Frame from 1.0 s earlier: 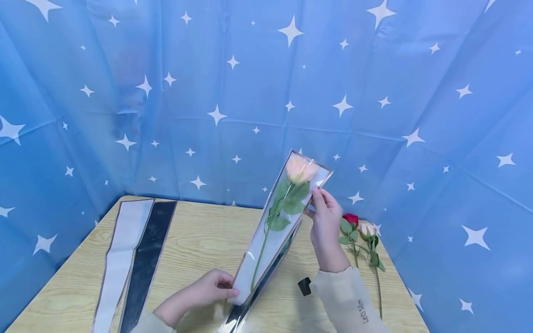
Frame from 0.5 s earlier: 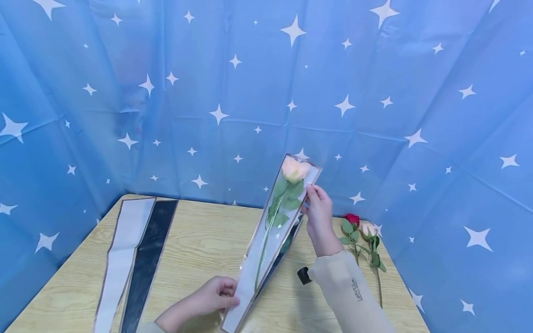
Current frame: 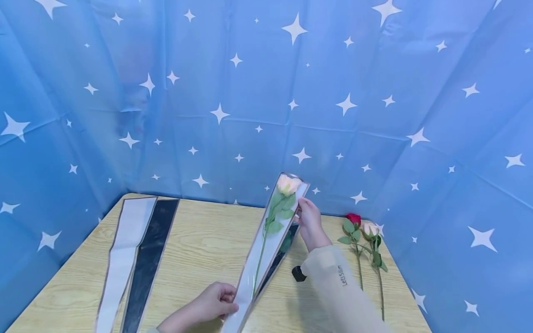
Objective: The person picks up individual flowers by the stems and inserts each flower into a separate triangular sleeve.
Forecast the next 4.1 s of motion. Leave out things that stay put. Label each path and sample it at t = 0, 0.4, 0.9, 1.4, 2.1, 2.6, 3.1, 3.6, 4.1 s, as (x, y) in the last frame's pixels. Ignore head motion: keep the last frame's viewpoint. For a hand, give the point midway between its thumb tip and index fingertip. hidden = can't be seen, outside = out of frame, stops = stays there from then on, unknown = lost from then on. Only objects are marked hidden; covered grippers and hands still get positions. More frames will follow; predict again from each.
peach rose in white sleeve: (270, 236) (267, 244) (261, 256) stops
left hand: (248, 307) (247, 314) (248, 323) (245, 315) (244, 315) (245, 315) (245, 314) (213, 270) (166, 245)
right hand: (304, 198) (297, 212) (287, 224) (281, 224) (281, 224) (283, 224) (298, 229) (343, 252) (364, 271)

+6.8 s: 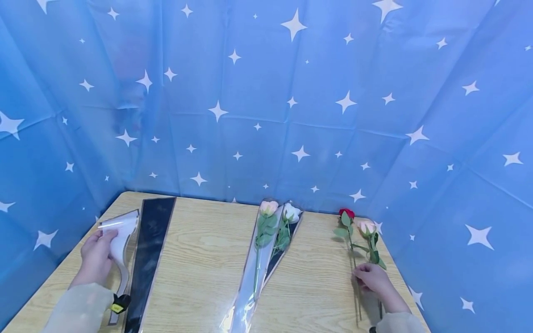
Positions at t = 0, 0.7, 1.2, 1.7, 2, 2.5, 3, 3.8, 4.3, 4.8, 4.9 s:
white triangular sleeve: (118, 250) (152, 235) (165, 235) (179, 228) (180, 235) (183, 244) (191, 253) (205, 248) (213, 249) (225, 258) (227, 257)
red rose: (350, 240) (341, 219) (322, 208) (324, 203) (327, 201) (330, 200) (328, 197) (321, 180) (329, 163) (352, 158) (360, 157)
left hand: (117, 226) (133, 205) (159, 205) (168, 203) (174, 203) (189, 209) (202, 210) (222, 210) (232, 214) (238, 217) (240, 219)
right hand: (362, 274) (351, 259) (335, 254) (334, 248) (335, 246) (335, 244) (331, 239) (319, 227) (311, 213) (314, 201) (316, 198)

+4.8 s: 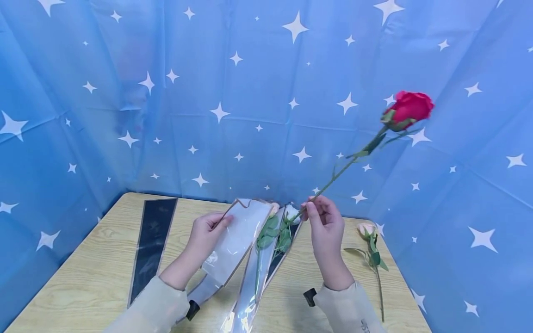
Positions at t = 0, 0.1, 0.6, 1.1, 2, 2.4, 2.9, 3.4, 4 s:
white triangular sleeve: (227, 259) (228, 258) (233, 259) (235, 259) (239, 258) stops
red rose: (354, 159) (362, 158) (382, 159) (365, 157) (325, 152) (320, 150) (312, 154) (312, 158) (311, 160)
left hand: (239, 218) (241, 220) (246, 225) (248, 232) (257, 232) stops
right hand: (315, 202) (317, 199) (321, 188) (307, 191) (288, 199) (285, 198) stops

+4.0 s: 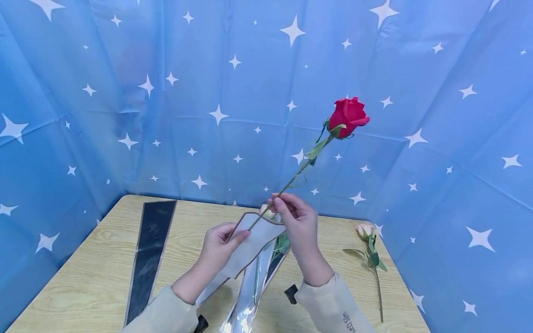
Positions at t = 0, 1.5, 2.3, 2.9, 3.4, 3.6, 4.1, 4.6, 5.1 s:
red rose: (309, 161) (301, 169) (289, 175) (286, 182) (283, 181) (283, 181) (282, 181) (279, 184) (277, 187)

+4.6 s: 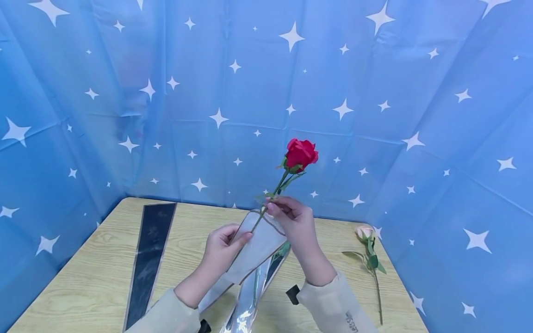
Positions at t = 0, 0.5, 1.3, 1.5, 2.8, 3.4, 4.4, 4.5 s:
white triangular sleeve: (242, 264) (241, 262) (240, 262) (238, 262) (232, 259) (225, 244) (235, 257) (235, 258)
red rose: (279, 186) (277, 188) (275, 195) (271, 195) (255, 191) (269, 202) stops
left hand: (256, 236) (257, 235) (254, 234) (254, 232) (247, 230) (249, 227) (256, 233) (257, 233)
right hand: (275, 204) (274, 207) (271, 207) (268, 208) (284, 204) (288, 199) stops

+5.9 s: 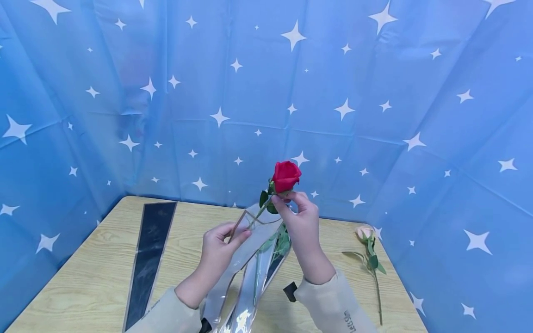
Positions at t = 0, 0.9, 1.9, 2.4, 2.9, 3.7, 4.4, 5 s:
red rose: (265, 206) (259, 211) (259, 213) (252, 223) (254, 223) (254, 225) (245, 236) (240, 233)
left hand: (257, 231) (256, 233) (257, 232) (256, 229) (254, 231) (254, 232) (253, 226) (250, 221)
right hand: (279, 199) (270, 205) (296, 183) (285, 192) (286, 191) (286, 188) (275, 202) (270, 203)

